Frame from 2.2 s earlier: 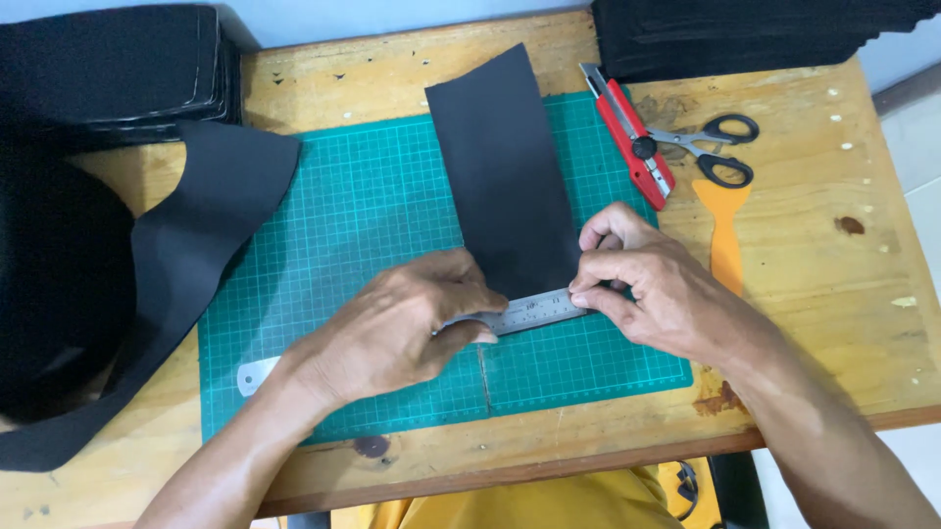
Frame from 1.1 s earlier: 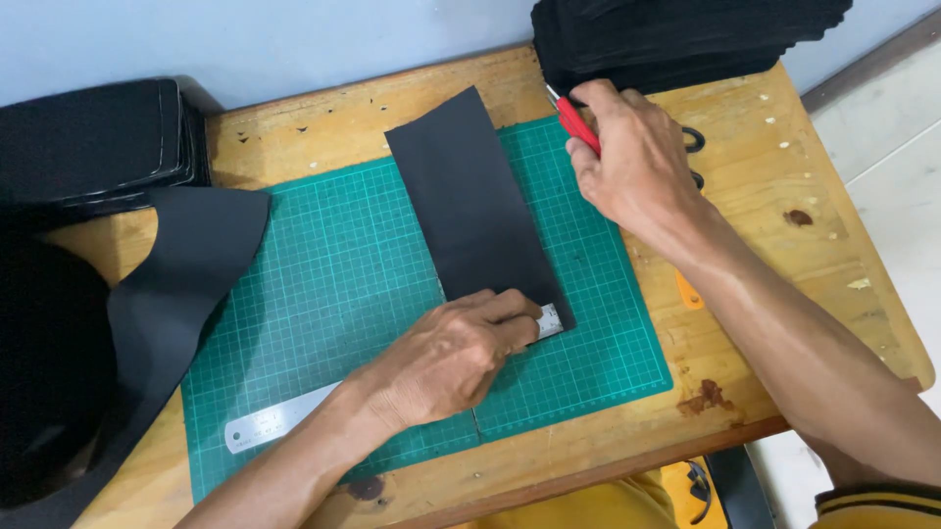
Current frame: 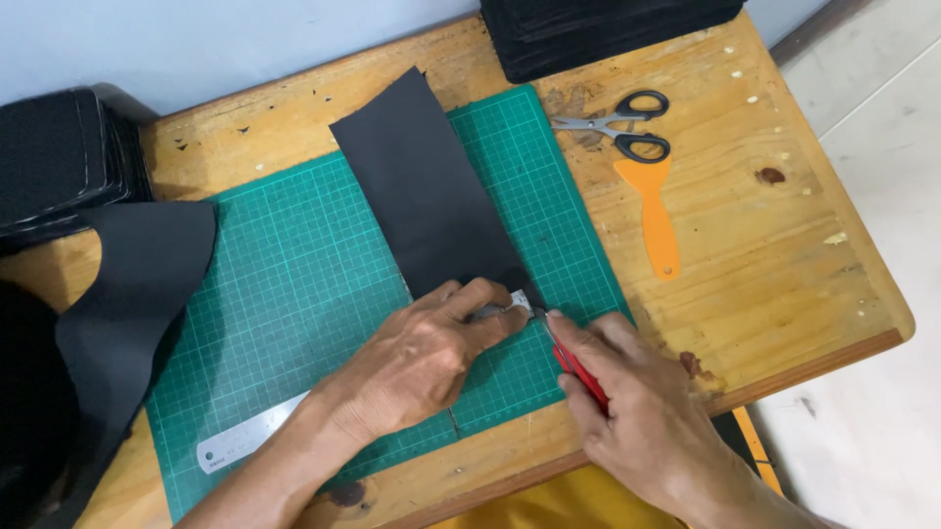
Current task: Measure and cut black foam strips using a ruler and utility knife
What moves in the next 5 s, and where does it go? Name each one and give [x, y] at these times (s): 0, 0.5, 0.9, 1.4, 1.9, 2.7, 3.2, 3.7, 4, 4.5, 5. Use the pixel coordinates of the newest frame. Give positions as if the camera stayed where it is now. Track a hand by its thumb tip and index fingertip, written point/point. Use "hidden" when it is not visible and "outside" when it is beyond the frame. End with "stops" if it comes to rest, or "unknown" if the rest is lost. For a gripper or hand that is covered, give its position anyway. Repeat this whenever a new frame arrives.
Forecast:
red utility knife: [593, 391] [588, 394] [584, 396] [590, 381] [587, 383] [580, 392] [597, 403] [654, 247] [670, 251] stops
left hand: [467, 339]/[530, 311] [473, 340]/[527, 314] [467, 337]/[527, 315] [469, 342]/[524, 317] [467, 342]/[526, 313] [471, 338]/[526, 312] [476, 335]/[526, 312] [469, 344]/[525, 315] [469, 337]/[525, 313] [478, 331]/[525, 301] [475, 341]/[489, 332]
right hand: [565, 381]/[552, 314] [567, 389]/[538, 315] [567, 394]/[551, 320] [560, 374]/[548, 310] [561, 372]/[548, 310] [564, 383]/[542, 312] [589, 404]/[557, 334] [629, 263]/[617, 193] [548, 297]/[542, 299] [558, 288]/[545, 306] [573, 304]/[550, 318]

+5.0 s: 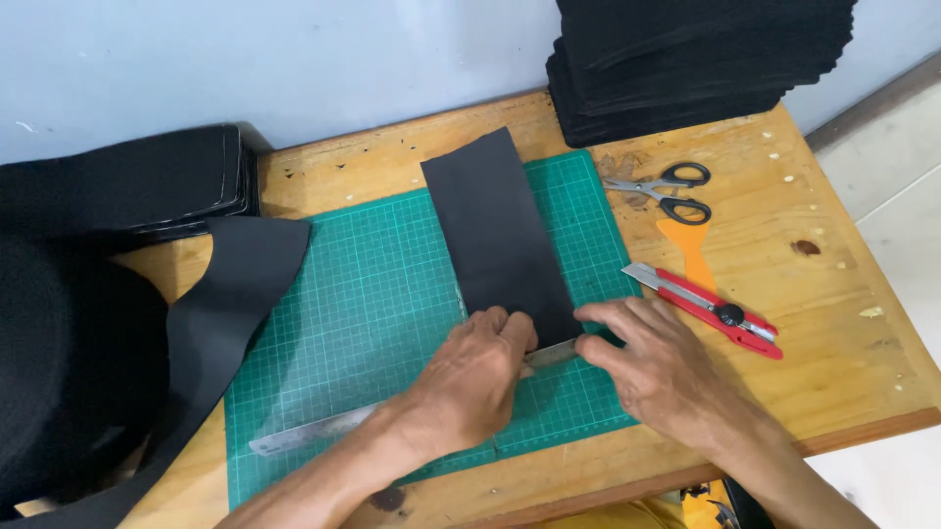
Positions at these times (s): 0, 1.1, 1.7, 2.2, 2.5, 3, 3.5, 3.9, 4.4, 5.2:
steel ruler: [418, 397] [393, 290] [385, 282] stops
rectangular black foam strip: [498, 244] [548, 401] [555, 368] stops
left hand: [518, 366]/[532, 359] [488, 258]/[504, 245] [463, 245]/[478, 233] [469, 252]/[480, 242] [452, 241]/[465, 234] [434, 279]/[450, 257] stops
right hand: [611, 342]/[590, 352] [546, 286]/[544, 224] [537, 260]/[548, 236] [533, 259]/[520, 211] [535, 261]/[517, 216] [534, 244]/[516, 212] [545, 245]/[526, 211] [547, 246]/[531, 212] [548, 251]/[539, 217] [548, 248]/[535, 222]

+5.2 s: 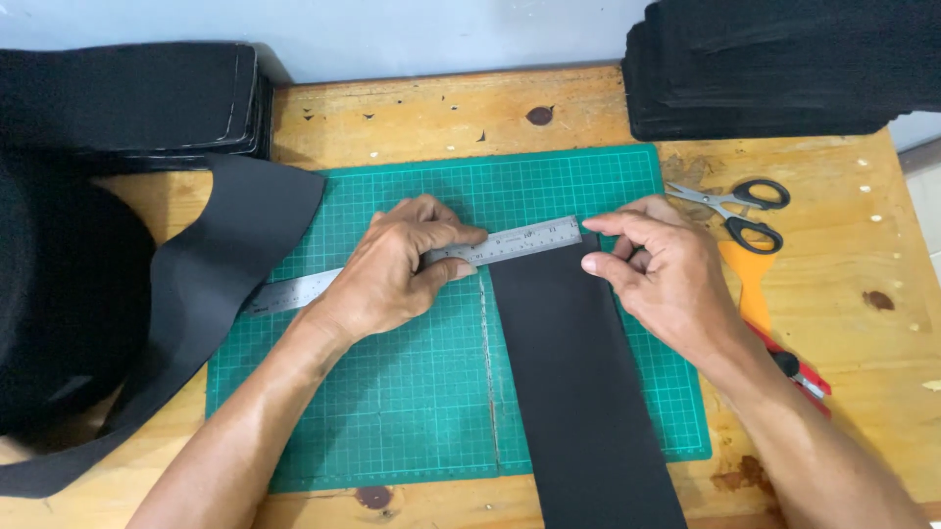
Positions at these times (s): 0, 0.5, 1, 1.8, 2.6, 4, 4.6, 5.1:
right hand: [595, 255]/[586, 223] [594, 258]/[584, 222] [593, 258]/[581, 222] [593, 256]/[583, 218] [588, 259]/[573, 227] [589, 260]/[566, 215] [590, 260]/[565, 252] [587, 255]/[575, 247]

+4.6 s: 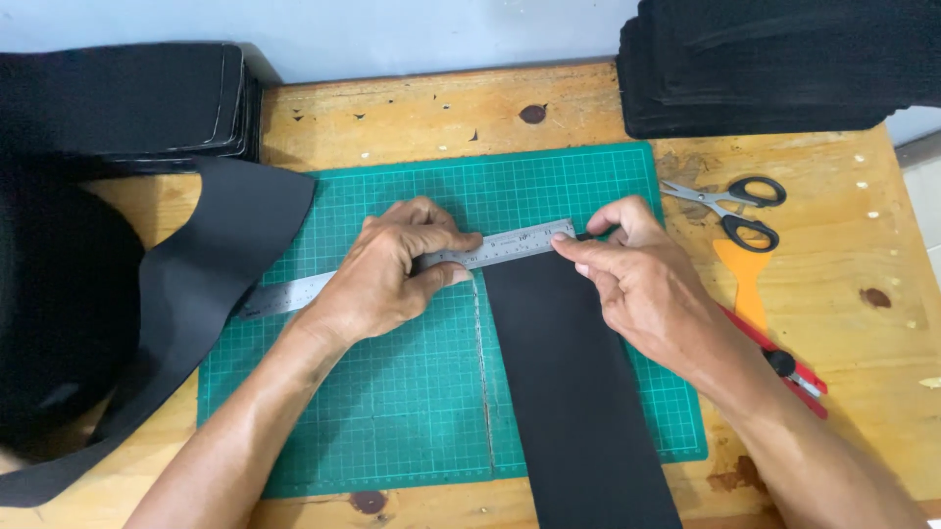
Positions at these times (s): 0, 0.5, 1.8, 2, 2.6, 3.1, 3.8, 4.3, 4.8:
red utility knife: [760, 348] [760, 348] [738, 331] [759, 291] [605, 138] [610, 118] [639, 120] [616, 209] [621, 228]
left hand: [462, 279]/[482, 244] [460, 272]/[485, 234] [504, 259]/[538, 254] [505, 256]/[542, 254] [503, 258]/[539, 256] [513, 263]/[538, 257] [519, 265]/[539, 261] [514, 262]/[539, 257] [525, 276]/[516, 277]
right hand: [586, 261]/[559, 253] [582, 256]/[570, 248] [736, 350]/[736, 350] [745, 302]/[745, 278] [692, 148]/[600, 121] [613, 152]/[610, 118] [636, 141]/[597, 126] [591, 253]/[637, 228] [568, 126]/[532, 122]

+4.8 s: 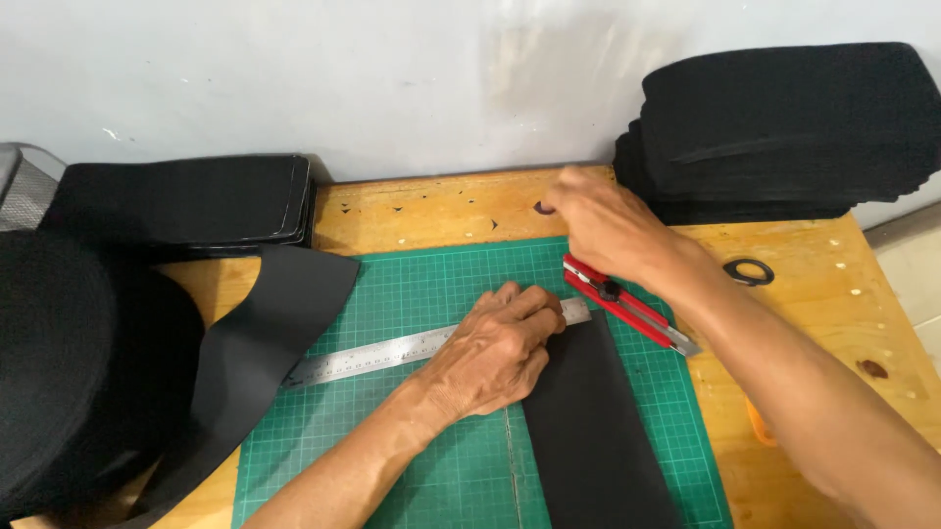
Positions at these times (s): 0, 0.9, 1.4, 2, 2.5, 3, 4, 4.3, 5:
steel ruler: [437, 342] [425, 345] [436, 344] [440, 341] [451, 339] [459, 334] stops
red utility knife: [629, 306] hidden hidden [627, 265] [598, 229] stops
left hand: [547, 348]/[539, 348] [546, 348]/[546, 340] [548, 354]/[542, 346] [551, 348]/[545, 353] [571, 342]/[558, 346] [572, 340]/[574, 338] [574, 340]/[585, 328] [575, 340]/[588, 324] [570, 344]/[592, 320]
right hand: [577, 217]/[545, 214] [438, 232]/[414, 220] [453, 214]/[452, 211] [610, 276]/[624, 283] [597, 243]/[577, 232] [593, 247]/[579, 234] [595, 250]/[582, 234] [593, 258]/[581, 235] [589, 267]/[571, 223]

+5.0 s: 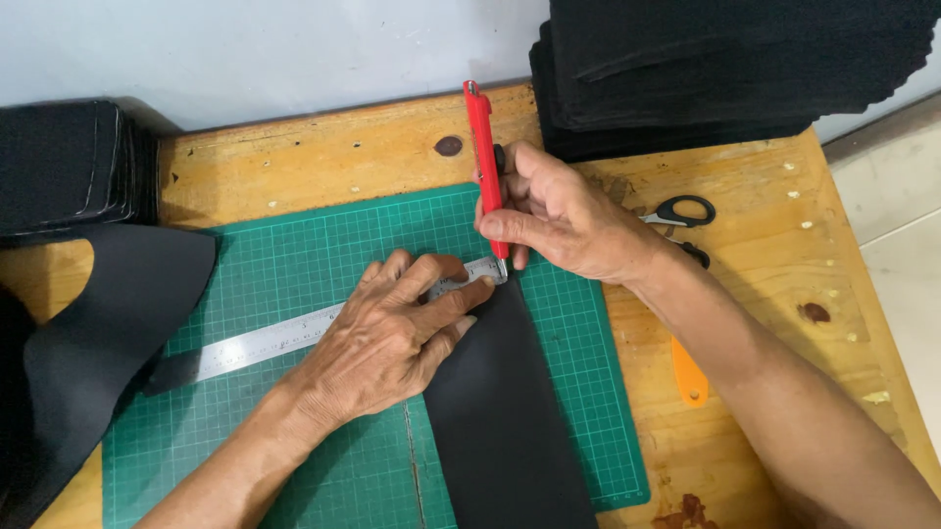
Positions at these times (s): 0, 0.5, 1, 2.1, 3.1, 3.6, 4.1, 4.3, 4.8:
steel ruler: [325, 323] [326, 321] [326, 321] [325, 329] [328, 325] [329, 325] [325, 326] [321, 329] [303, 336]
red utility knife: [487, 176] [483, 176] [481, 175] [499, 159] [493, 177] [484, 177] [481, 177] [480, 178] [542, 200]
right hand: [480, 226]/[463, 169] [480, 231]/[453, 154] [479, 228]/[455, 161] [494, 207]/[485, 170] [492, 227]/[475, 176] [482, 236]/[456, 155] [482, 236]/[466, 174] [480, 234]/[467, 182] [532, 227]/[544, 189]

